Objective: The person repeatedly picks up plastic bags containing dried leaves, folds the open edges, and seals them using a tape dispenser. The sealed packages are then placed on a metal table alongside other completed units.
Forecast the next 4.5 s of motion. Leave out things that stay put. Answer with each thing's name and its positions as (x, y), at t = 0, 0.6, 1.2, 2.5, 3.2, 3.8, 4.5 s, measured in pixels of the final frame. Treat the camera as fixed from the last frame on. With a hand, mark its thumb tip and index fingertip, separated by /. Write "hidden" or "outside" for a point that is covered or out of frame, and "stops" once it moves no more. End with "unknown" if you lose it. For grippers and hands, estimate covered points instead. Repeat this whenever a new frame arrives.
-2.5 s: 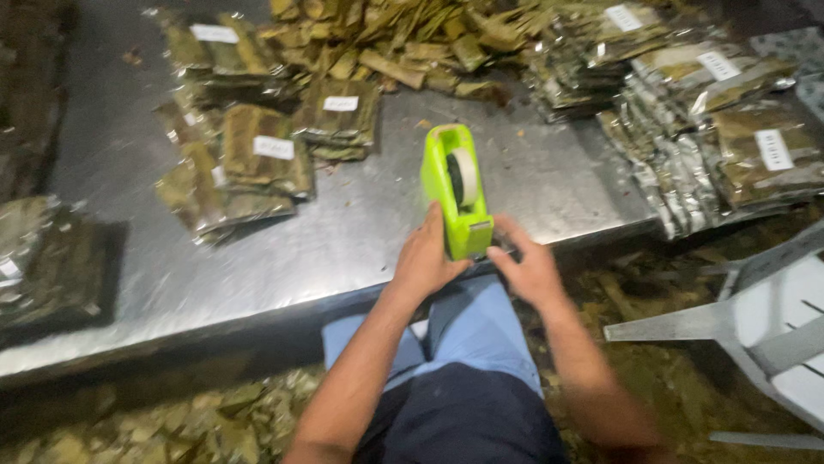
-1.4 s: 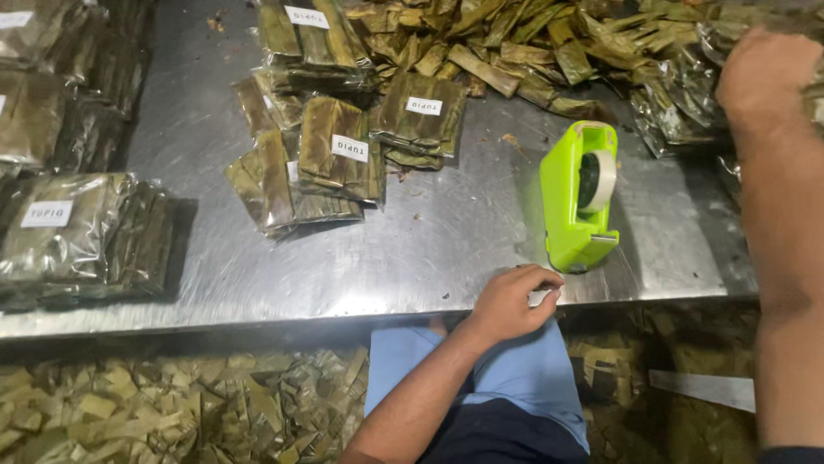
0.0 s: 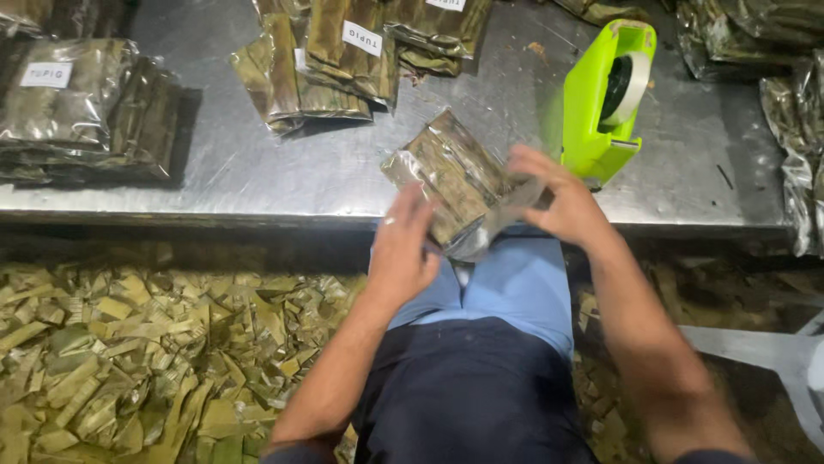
clear bag of leaf-wrapped tupig: (451, 178) (463, 160) (458, 123) (454, 132) (447, 154) (498, 172) (484, 208)
left hand: (438, 250)/(444, 201) (448, 225)/(460, 178) (434, 202)/(458, 160) (416, 107)/(409, 108) (434, 154)/(411, 114) (474, 223)/(461, 181) (462, 205)/(457, 194)
right hand: (511, 216)/(515, 168) (513, 236)/(514, 174) (491, 209)/(470, 168) (485, 90)/(488, 110) (471, 109)/(484, 121) (505, 206)/(516, 178) (575, 154)/(630, 119)

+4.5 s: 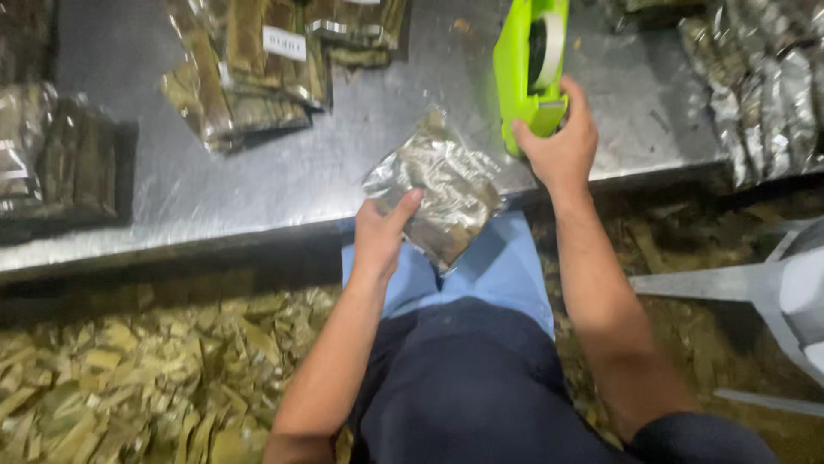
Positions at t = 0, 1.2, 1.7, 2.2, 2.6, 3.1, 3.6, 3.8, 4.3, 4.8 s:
lime green tape dispenser: (533, 71) (516, 76) stops
clear bag of leaf-wrapped tupig: (434, 191) (444, 130) (433, 138) (418, 147) (436, 154) (420, 154) (427, 169) (422, 168) (419, 167) (415, 162)
left hand: (416, 192)/(412, 182) (439, 139)/(421, 133) (424, 140)/(408, 129) (405, 150)/(392, 138) (430, 158)/(415, 145) (407, 161)/(392, 147) (411, 167)/(395, 150) stops
right hand: (517, 121)/(561, 77) (547, 134)/(547, 144) (462, 185)/(487, 192) (563, 101)/(560, 114) (492, 166)/(492, 175) (572, 67)/(562, 89) (527, 167)/(527, 180) (477, 166)/(485, 183) (501, 172)/(501, 189) (455, 164)/(483, 181)

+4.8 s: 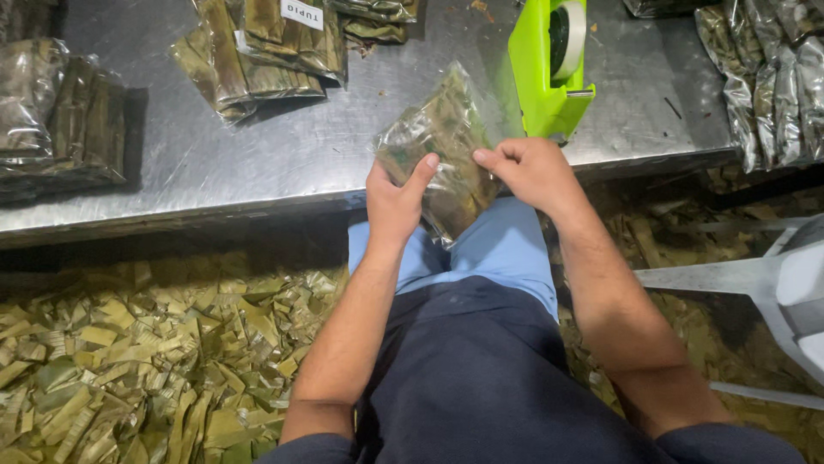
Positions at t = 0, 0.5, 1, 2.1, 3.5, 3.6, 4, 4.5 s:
clear bag of leaf-wrapped tupig: (438, 152) (437, 163) (440, 170) (473, 198) (450, 194) (444, 184) (439, 164) (448, 172)
left hand: (433, 159)/(417, 141) (420, 162)/(408, 142) (412, 163)/(411, 142) (428, 176)/(452, 176) (425, 207)/(425, 183) (419, 198)/(417, 175) (419, 179)/(414, 156) (418, 186)/(417, 161)
right hand: (478, 155)/(503, 175) (591, 61)/(581, 84) (551, 168)/(557, 176) (478, 179)/(459, 165) (598, 57)/(583, 80) (582, 73)/(582, 89) (558, 177)/(555, 185) (497, 215)/(498, 210)

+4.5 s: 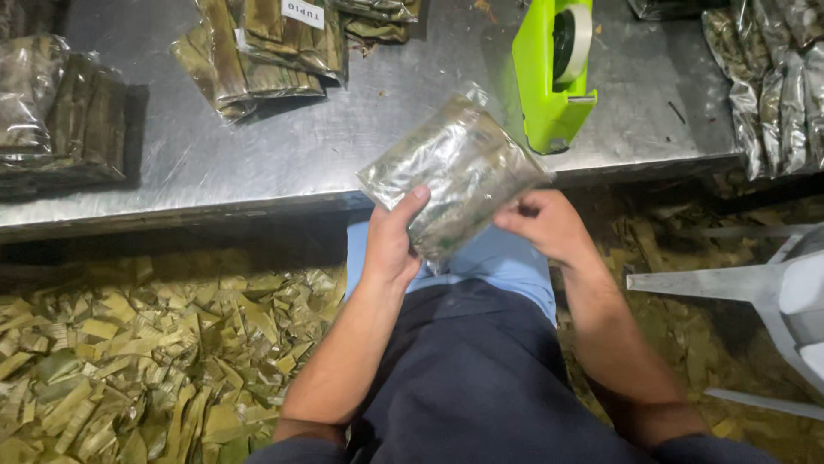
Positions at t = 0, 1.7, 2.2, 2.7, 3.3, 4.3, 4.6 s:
clear bag of leaf-wrapped tupig: (453, 178) outside outside stops
clear bag of leaf-wrapped tupig: outside outside outside (676, 112) (434, 115) (452, 114) (444, 113)
left hand: (422, 192)/(422, 165) (373, 33)/outside (351, 35)/outside (533, 153)/(540, 55) (411, 136)/(397, 109) (439, 133)/(424, 120) (435, 133)/(418, 120)
right hand: (501, 221)/(503, 216) (784, 213)/outside outside unknown

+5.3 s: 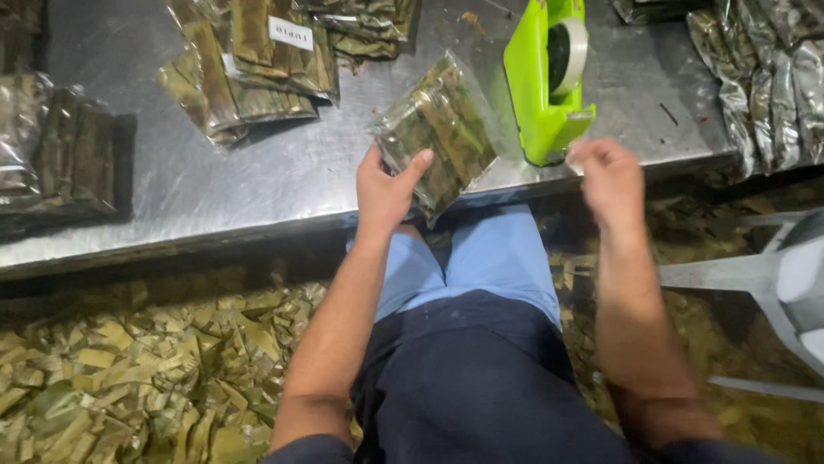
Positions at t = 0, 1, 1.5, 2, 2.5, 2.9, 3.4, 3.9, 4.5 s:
clear bag of leaf-wrapped tupig: (436, 137) (431, 141) (426, 150) (425, 161) (428, 177) (437, 194) (457, 196) (450, 215) (451, 188)
left hand: (427, 156)/(411, 145) (424, 160)/(410, 147) (414, 167)/(399, 145) (406, 173)/(394, 152) (404, 184)/(396, 161) (401, 198)/(405, 173) (421, 220)/(431, 194) (417, 231)/(430, 215) (434, 211)/(430, 190)
right hand: (576, 144)/(575, 153) (579, 134)/(582, 147) (472, 157)/(481, 169) (587, 98)/(582, 109) (519, 192)/(527, 192) (498, 201)/(508, 201) (539, 207)/(484, 179) (557, 133)/(550, 129) (547, 198)/(543, 208)

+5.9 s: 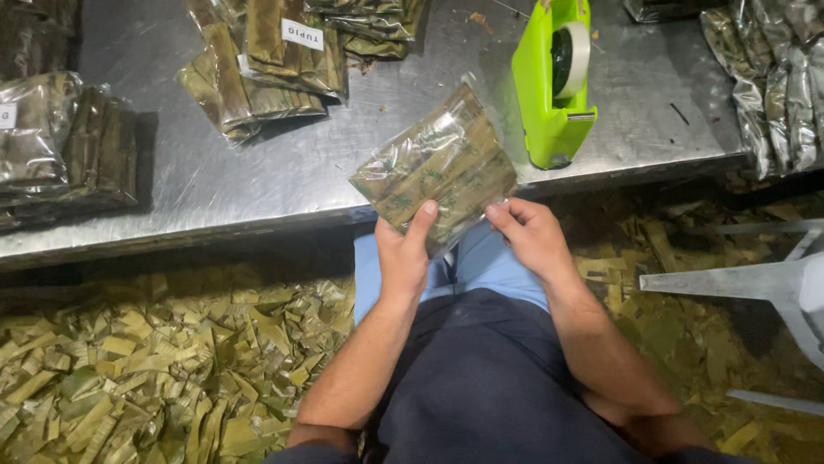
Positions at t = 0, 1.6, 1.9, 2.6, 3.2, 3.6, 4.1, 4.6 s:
clear bag of leaf-wrapped tupig: (435, 168) outside stops
clear bag of leaf-wrapped tupig: hidden outside outside (419, 130) (420, 140) (442, 141) (453, 137) (452, 150)
left hand: (429, 204)/(420, 182) (362, 61)/(352, 11) (519, 193)/(530, 136) (409, 140)/(401, 118) (406, 143)/(396, 132) (429, 147)/(418, 137) (445, 148)/(427, 138) (442, 156)/(428, 144)
right hand: (490, 209)/(489, 222) outside outside (486, 146)/(507, 111) (625, 76)/(611, 73) (603, 109)/(606, 120) (472, 194)/(493, 207) (599, 84)/(595, 94)

